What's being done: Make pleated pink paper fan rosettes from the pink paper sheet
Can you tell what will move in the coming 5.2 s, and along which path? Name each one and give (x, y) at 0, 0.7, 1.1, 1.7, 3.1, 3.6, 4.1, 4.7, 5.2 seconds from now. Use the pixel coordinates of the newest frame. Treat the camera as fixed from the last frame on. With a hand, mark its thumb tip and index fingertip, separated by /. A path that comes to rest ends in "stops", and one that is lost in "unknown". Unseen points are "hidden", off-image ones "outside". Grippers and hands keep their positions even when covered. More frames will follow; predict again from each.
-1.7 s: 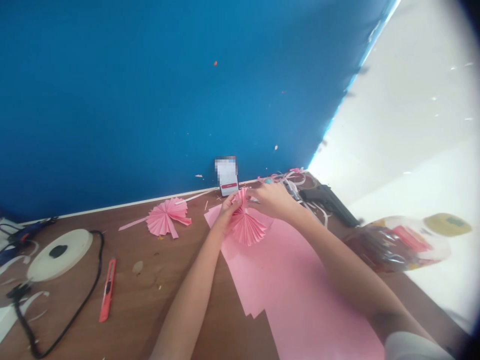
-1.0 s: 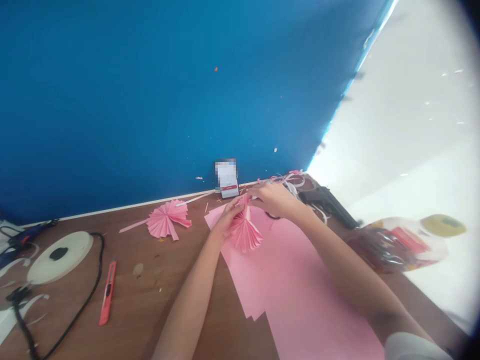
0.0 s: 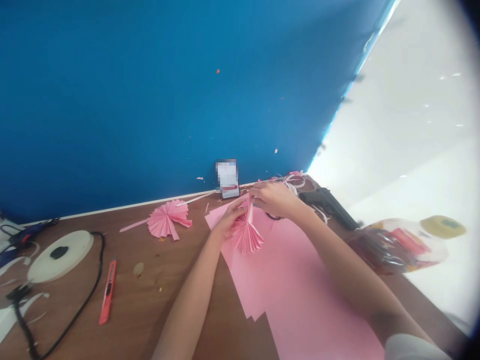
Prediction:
pleated pink paper fan: (247, 231) (248, 240) (247, 243) (243, 244) hidden hidden (220, 226) (226, 229) (231, 226)
white tape backing strip: hidden hidden hidden hidden (248, 179) (248, 178) (274, 166) hidden hidden
left hand: (248, 209)/(249, 200) (254, 212)/(254, 207) stops
right hand: (255, 197)/(255, 199) (253, 204)/(255, 205) (258, 206)/(256, 209) (257, 206)/(253, 209) (249, 202)/(237, 206) (243, 203)/(239, 206) (275, 169)/(267, 168) (264, 184)/(264, 171) (256, 197)/(253, 192)

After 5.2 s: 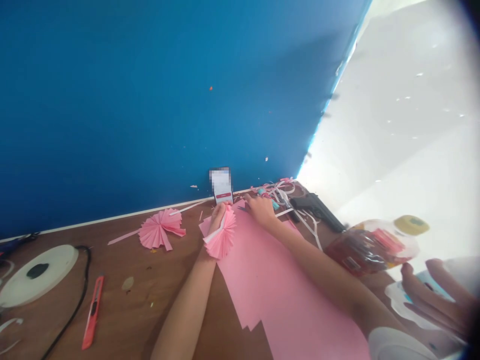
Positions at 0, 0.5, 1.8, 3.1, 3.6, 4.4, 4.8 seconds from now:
pleated pink paper fan: (225, 233) (229, 230) (247, 228) (244, 225) (243, 220) (247, 211) (248, 209)
right hand: (250, 204)/(247, 199) (248, 201)/(245, 199) (239, 207)/(233, 204) (239, 205)/(234, 198) (245, 201)/(240, 195) (249, 193)/(247, 190) (252, 189)/(251, 188)

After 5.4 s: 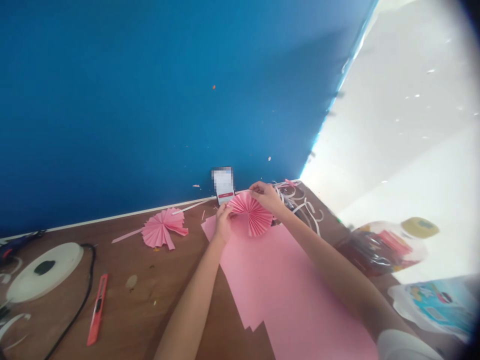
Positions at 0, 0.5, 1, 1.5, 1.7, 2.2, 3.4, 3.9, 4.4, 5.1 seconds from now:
pleated pink paper fan: (250, 213) (252, 223) (245, 217) (241, 217) (242, 218) (233, 231) (232, 233) (228, 237) (235, 237) (235, 238)
left hand: (233, 209)/(233, 206) (235, 208)/(236, 209) (227, 205)/(228, 207) (230, 205)/(229, 201) (233, 206)/(231, 203) (232, 206)/(230, 214) (234, 212)/(231, 219) stops
right hand: (253, 192)/(250, 191) (243, 205)/(245, 206) (245, 200)/(244, 201) (244, 198)/(243, 199) (243, 199)/(240, 197) (239, 205)/(238, 211) (241, 202)/(240, 199) (238, 206)/(233, 203) (238, 209)/(236, 208) (242, 212)/(239, 208)

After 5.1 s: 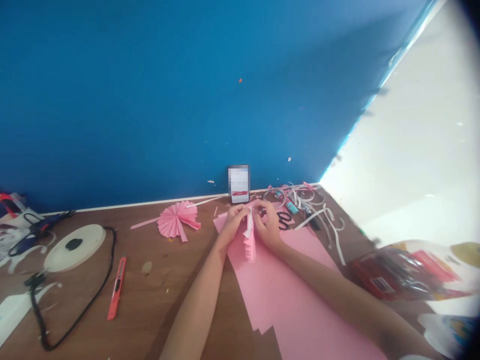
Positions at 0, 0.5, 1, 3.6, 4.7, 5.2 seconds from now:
pleated pink paper fan: (249, 238) (235, 241) stops
right hand: (258, 212)/(255, 208) (252, 218)/(248, 211) stops

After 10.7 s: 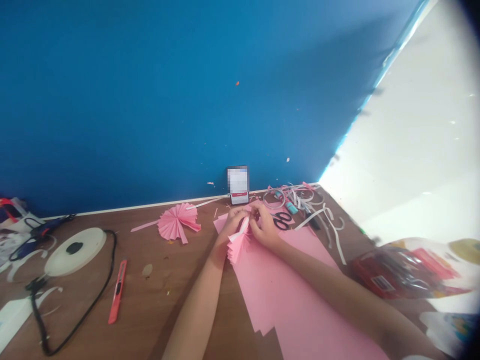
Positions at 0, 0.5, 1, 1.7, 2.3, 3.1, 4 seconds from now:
pleated pink paper fan: (238, 241) (240, 241) (241, 237) (241, 238) (245, 231) stops
white tape backing strip: (244, 227) (244, 225) (243, 222) (245, 221) (244, 224) (262, 196) hidden
right hand: (253, 218)/(249, 208) (253, 214)/(249, 210) (254, 216)/(247, 212) (254, 216)/(251, 216) (251, 230)/(248, 229) (276, 199)/(277, 199) (252, 211)/(251, 210)

